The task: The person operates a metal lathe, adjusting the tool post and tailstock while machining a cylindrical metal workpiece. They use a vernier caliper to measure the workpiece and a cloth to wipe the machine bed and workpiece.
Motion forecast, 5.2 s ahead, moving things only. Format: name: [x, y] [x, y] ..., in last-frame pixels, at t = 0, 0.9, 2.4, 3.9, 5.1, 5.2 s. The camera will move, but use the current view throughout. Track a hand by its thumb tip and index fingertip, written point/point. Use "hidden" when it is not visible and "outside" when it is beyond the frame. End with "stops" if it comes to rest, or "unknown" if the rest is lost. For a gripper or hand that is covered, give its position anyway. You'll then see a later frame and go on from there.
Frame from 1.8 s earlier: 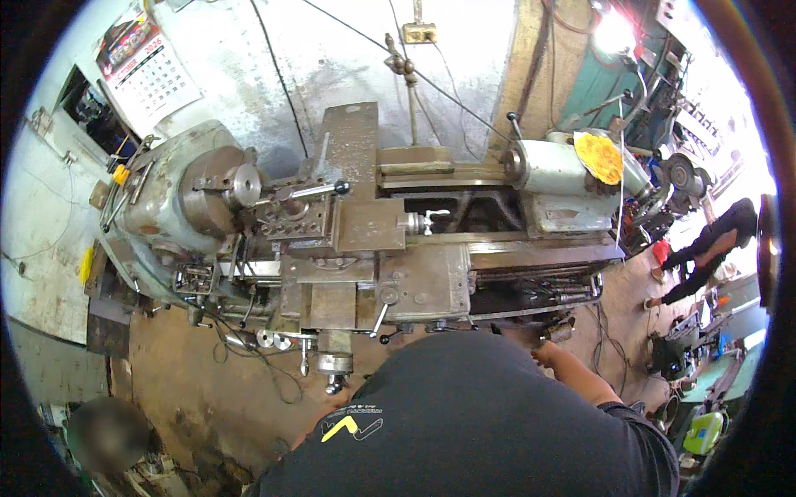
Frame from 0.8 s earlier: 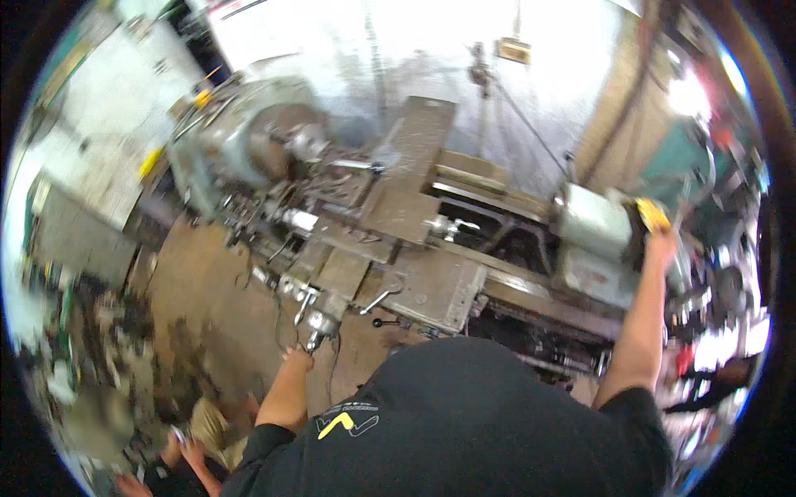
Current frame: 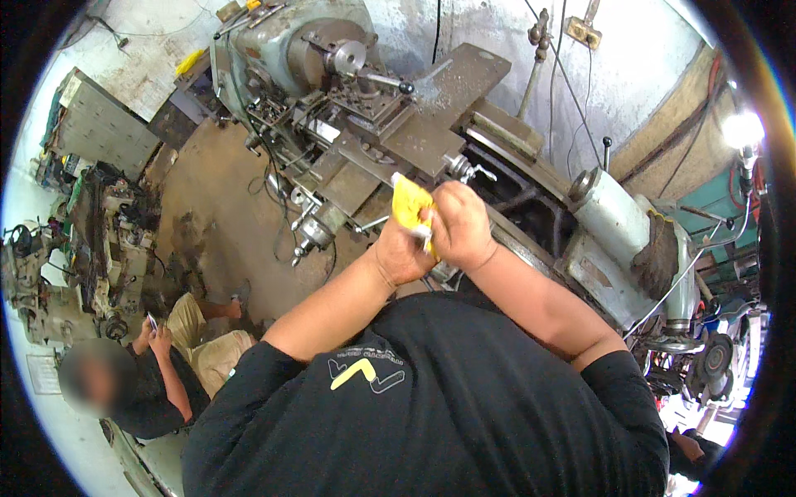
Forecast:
yellow cloth: [412, 206] [438, 171] [652, 238] [617, 213] stops
square tool post with lever: [369, 101] [369, 101] [369, 101] [378, 93] [385, 91] [385, 91]
left hand: [411, 193]/[444, 195] [410, 142]/[439, 148] [290, 239]/[290, 251] [317, 279]/[314, 277] [312, 264]/[311, 264] [313, 269]/[311, 268]
right hand: [424, 215]/[431, 201] [480, 189]/[433, 191] [640, 217]/[657, 212] [414, 68]/[430, 81] [417, 66]/[434, 74] [419, 66]/[436, 74]

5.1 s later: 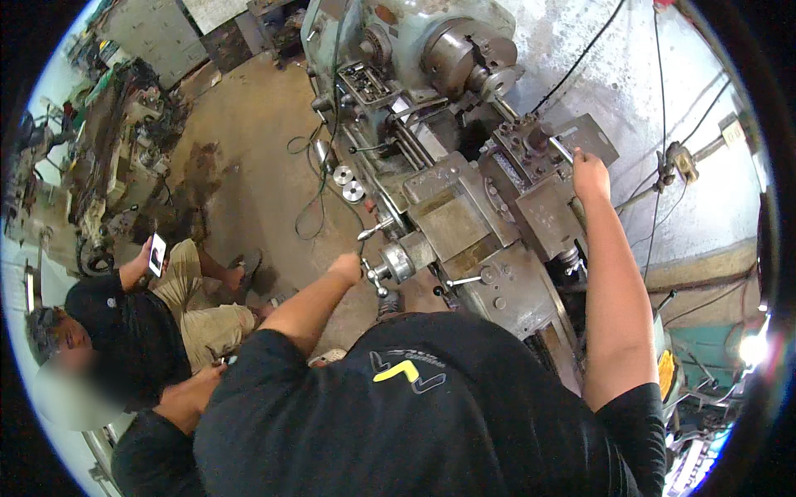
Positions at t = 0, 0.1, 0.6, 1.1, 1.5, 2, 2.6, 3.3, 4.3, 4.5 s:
left hand: [359, 276]/[357, 273] [361, 284]/[357, 280] [360, 277]/[358, 273] [360, 276]/[358, 272] [381, 308]/[376, 301] [369, 300]/[367, 296] [369, 294]/[368, 293] [371, 302]/[373, 300] [362, 234]/[362, 222] [357, 218]/[353, 211]
right hand: [577, 148]/[580, 160] [578, 149]/[581, 160] [579, 148]/[582, 158] [580, 148]/[584, 158] [583, 149]/[584, 159] [582, 151]/[582, 163] [583, 149]/[583, 159] [585, 146]/[587, 156] [590, 154]/[593, 168] [593, 154]/[596, 171]

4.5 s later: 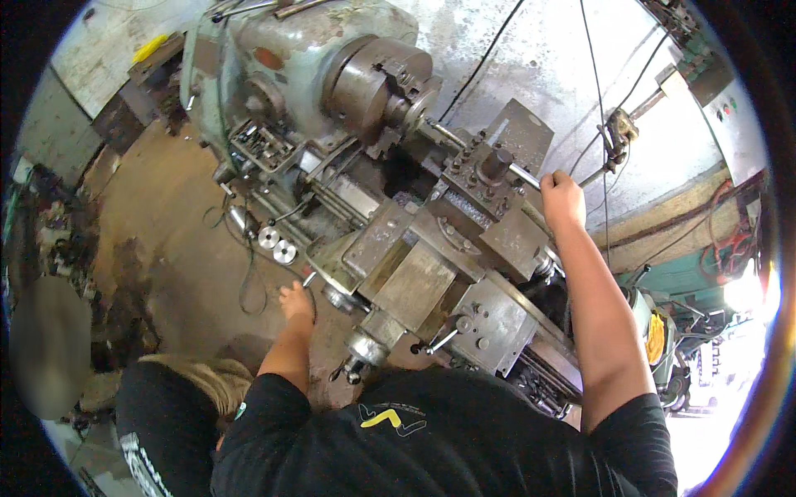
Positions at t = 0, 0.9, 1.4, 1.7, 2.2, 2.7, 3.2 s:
square tool post with lever: [488, 175] [491, 172] [499, 188] [499, 186] [532, 214] stops
left hand: [303, 293]/[296, 286] [341, 326]/[348, 335] [328, 336]/[325, 345] [337, 349]/[327, 353] [339, 349]/[327, 348] [339, 346]/[327, 345] [337, 343]/[326, 347]
right hand: [549, 172]/[552, 184] [545, 172]/[547, 185] [531, 164]/[529, 169] [528, 162]/[526, 166] [541, 182]/[557, 164] outside [636, 460]/[639, 453]

